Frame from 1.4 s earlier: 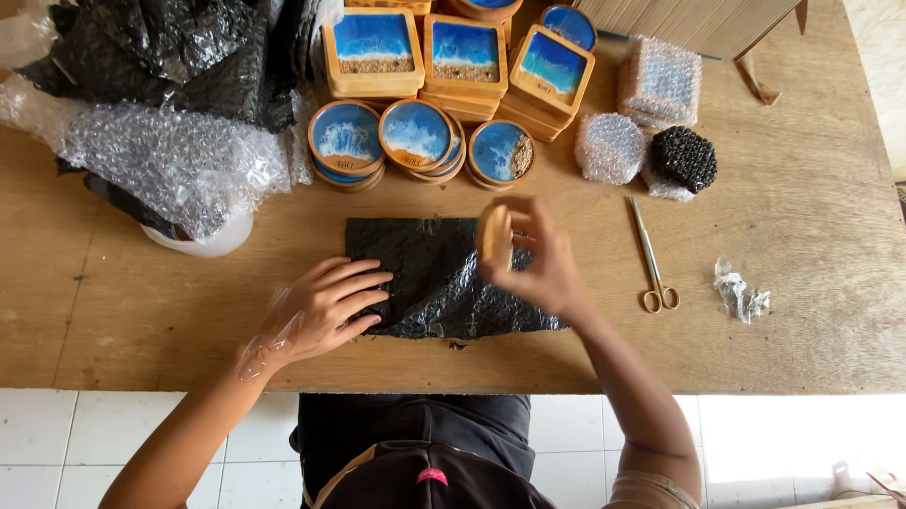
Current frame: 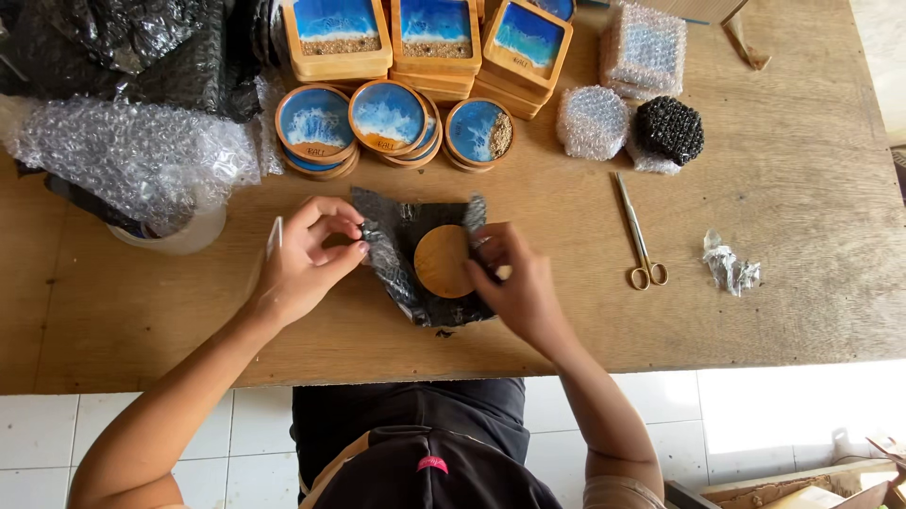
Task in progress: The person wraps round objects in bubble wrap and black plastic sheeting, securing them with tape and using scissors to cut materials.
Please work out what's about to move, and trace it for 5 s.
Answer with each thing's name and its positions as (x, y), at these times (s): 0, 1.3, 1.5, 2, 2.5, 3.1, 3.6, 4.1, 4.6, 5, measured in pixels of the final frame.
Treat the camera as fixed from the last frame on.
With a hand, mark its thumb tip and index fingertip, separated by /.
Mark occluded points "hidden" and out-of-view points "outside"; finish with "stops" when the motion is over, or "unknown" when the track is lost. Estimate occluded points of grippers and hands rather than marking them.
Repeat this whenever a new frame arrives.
black bubble wrap sheet: (429, 262) (447, 261) (448, 262) (452, 263) (457, 265) (459, 264) (457, 264) (458, 265) stops
left hand: (364, 249)/(358, 218) (477, 247)/(487, 230) (456, 240)/(466, 224) (494, 252)/(512, 240) (517, 263)/(531, 241) (502, 272)/(516, 253) (486, 297)/(492, 255) (483, 295)/(498, 249) (484, 296)/(501, 245) (484, 294)/(478, 265)
right hand: (469, 266)/(478, 236) (448, 323)/(455, 318) (432, 330)/(437, 319) (434, 355)/(444, 333) (531, 295)/(535, 299) (502, 271)/(510, 255) (502, 274)/(504, 257) (507, 271)/(515, 270) (510, 267)/(517, 271) (510, 269)/(518, 258)

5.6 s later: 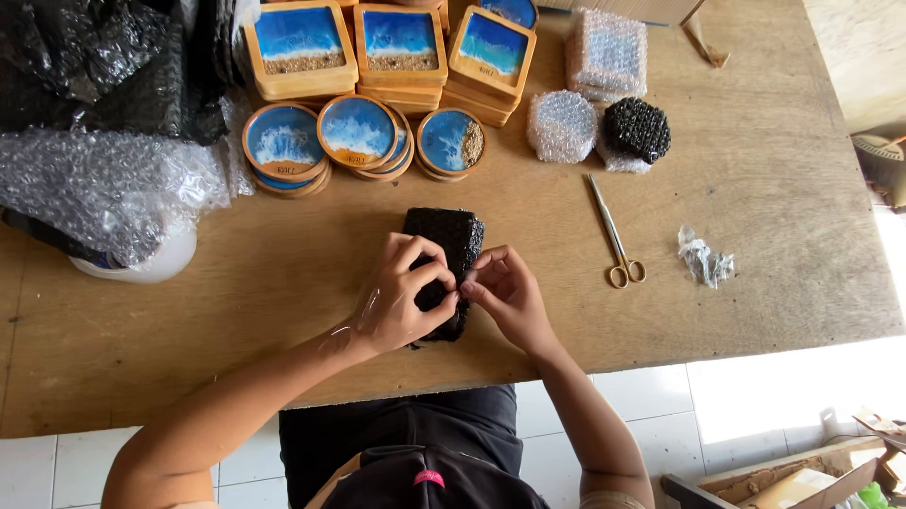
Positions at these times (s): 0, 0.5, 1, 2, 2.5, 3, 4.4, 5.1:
black bubble wrap sheet: (440, 271) (440, 271) (434, 275) (420, 274) (414, 275) (412, 273) (426, 272) (429, 274)
left hand: (453, 292)/(445, 292) (442, 298)/(433, 297) (441, 262)/(460, 258) (360, 273)/(339, 255) (362, 295)/(359, 282) (359, 305)/(365, 271) (396, 314)/(382, 290) (401, 317)/(381, 298)
right hand: (465, 285)/(477, 265) (463, 291)/(474, 268) (457, 300)/(462, 280) (403, 348)/(388, 345) (409, 305)/(404, 298) (383, 314)/(380, 312) (414, 302)/(415, 308) (407, 312)/(416, 297)

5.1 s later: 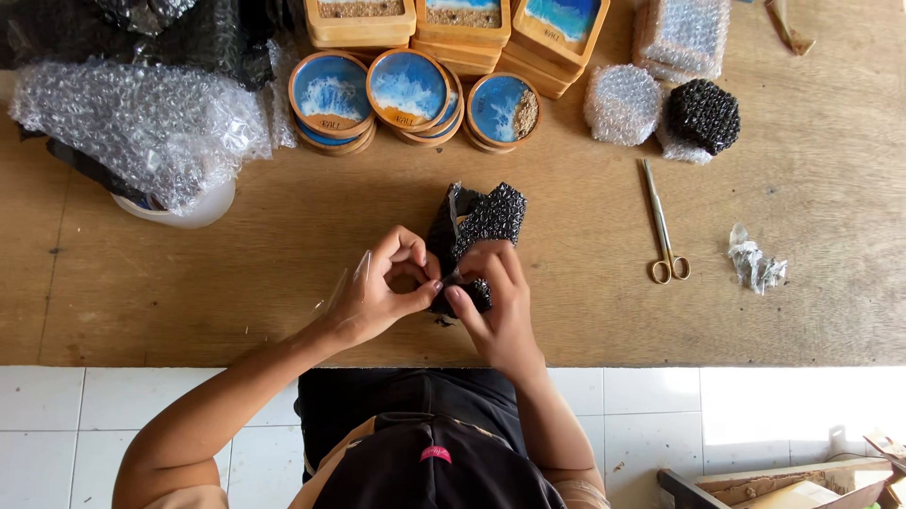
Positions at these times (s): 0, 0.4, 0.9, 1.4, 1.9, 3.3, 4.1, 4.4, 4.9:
black bubble wrap sheet: (474, 249) (475, 249) (457, 249) (476, 244) (479, 245) (471, 246) (466, 253) (470, 251) (441, 245)
left hand: (439, 290)/(421, 268) (446, 276)/(430, 249) (392, 257)/(373, 241) (427, 251)/(447, 250) (457, 272)/(462, 244) (448, 295)/(446, 292) (407, 291)/(397, 294) (401, 291)/(396, 296) (371, 295)/(361, 299)
right hand: (451, 286)/(459, 271) (449, 272)/(454, 281) (593, 231)/(600, 238) (776, 266)/(786, 269) (798, 299)/(784, 297) (457, 300)/(466, 291) (802, 285)/(802, 269) (743, 274)/(734, 266) (760, 261)/(762, 244)

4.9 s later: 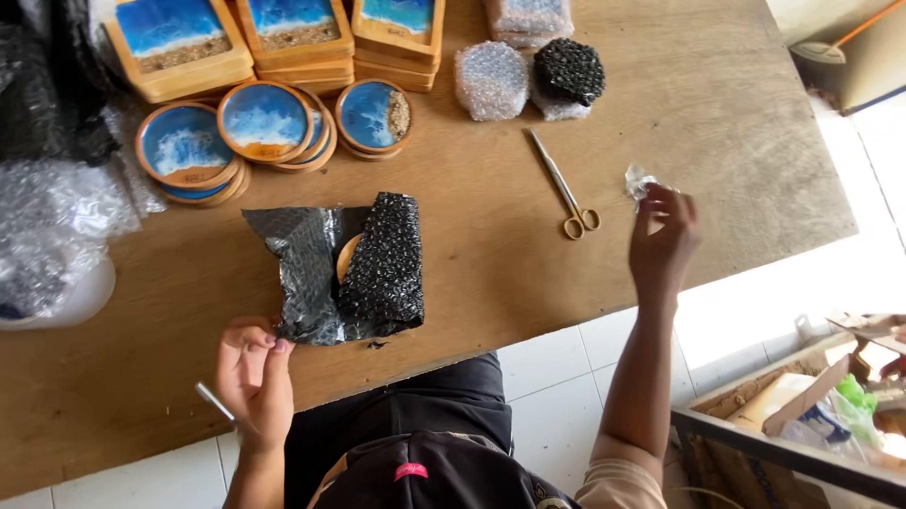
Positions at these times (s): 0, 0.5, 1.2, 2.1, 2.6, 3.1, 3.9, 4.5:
black bubble wrap sheet: (344, 271) (321, 284) (345, 284) (362, 279) (367, 276) (367, 276) (361, 276) (368, 280)
left hand: (283, 342)/(271, 349) (293, 328)/(235, 296) (313, 329)/(265, 289) (369, 313)/(354, 281) (426, 327)/(409, 290) (375, 311)/(380, 290) (374, 309)/(373, 303) (347, 299)/(327, 250)
right hand: (649, 202)/(646, 186) (378, 244)/(349, 236) (359, 266)/(363, 259) (397, 266)/(365, 224) (387, 245)/(393, 200) (381, 243)/(396, 209) (396, 300)/(391, 295) (400, 299)/(409, 277)

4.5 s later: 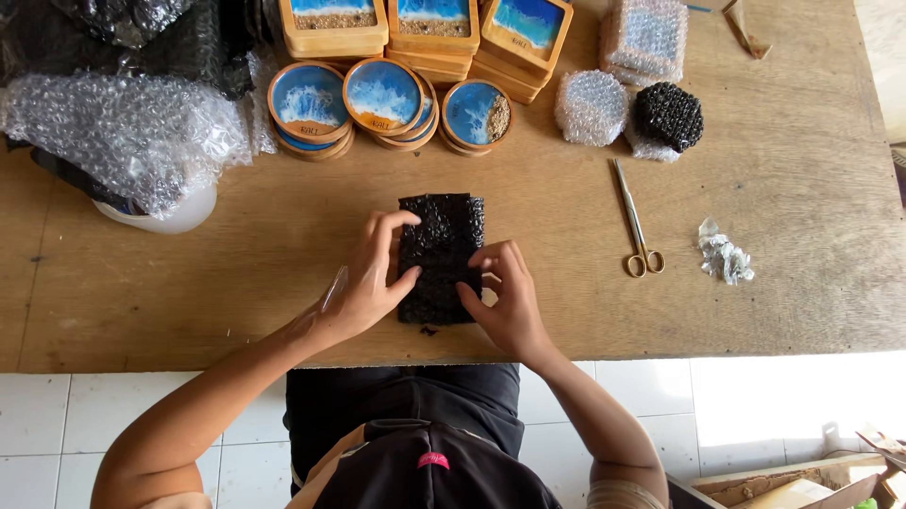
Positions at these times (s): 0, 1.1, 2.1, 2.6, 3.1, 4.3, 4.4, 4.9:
black bubble wrap sheet: (440, 259) (462, 219) (464, 230) (476, 267) (463, 247) (454, 247) (453, 248) (451, 238)
left hand: (416, 271)/(415, 220) (436, 204)/(454, 189) (460, 220)/(443, 205) (456, 253)/(461, 241) (456, 238)/(443, 229) (447, 231)/(434, 223) (446, 229)/(430, 225) (444, 258)/(417, 203)
right hand: (463, 285)/(478, 265) (478, 270)/(508, 242) (500, 237)/(514, 195) (488, 259)/(510, 255) (487, 248)/(494, 203) (477, 227)/(484, 208) (472, 224)/(480, 204) (473, 208)/(481, 201)

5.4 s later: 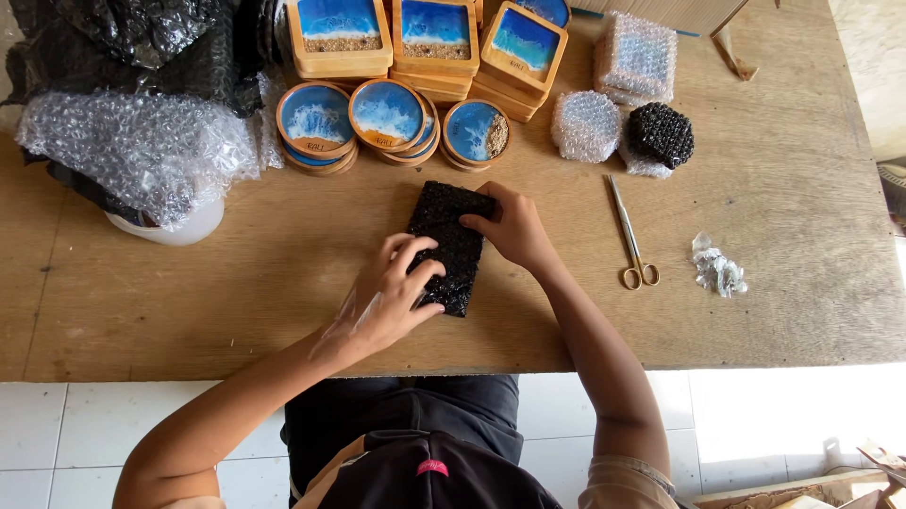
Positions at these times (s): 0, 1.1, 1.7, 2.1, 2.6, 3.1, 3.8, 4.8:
left hand: (441, 306)/(441, 275) (435, 313)/(435, 295) (442, 294)/(430, 294) (431, 319)/(436, 297) (432, 296)/(429, 293) (427, 292)/(424, 290) (431, 300)/(433, 299) (425, 309)/(437, 294)
right hand: (465, 220)/(474, 204) (474, 300)/(474, 298) (455, 307)/(456, 306) (461, 299)/(460, 303) (461, 312)/(454, 310) (679, 275)/(686, 277) (724, 258)/(724, 254) (466, 297)/(467, 272)

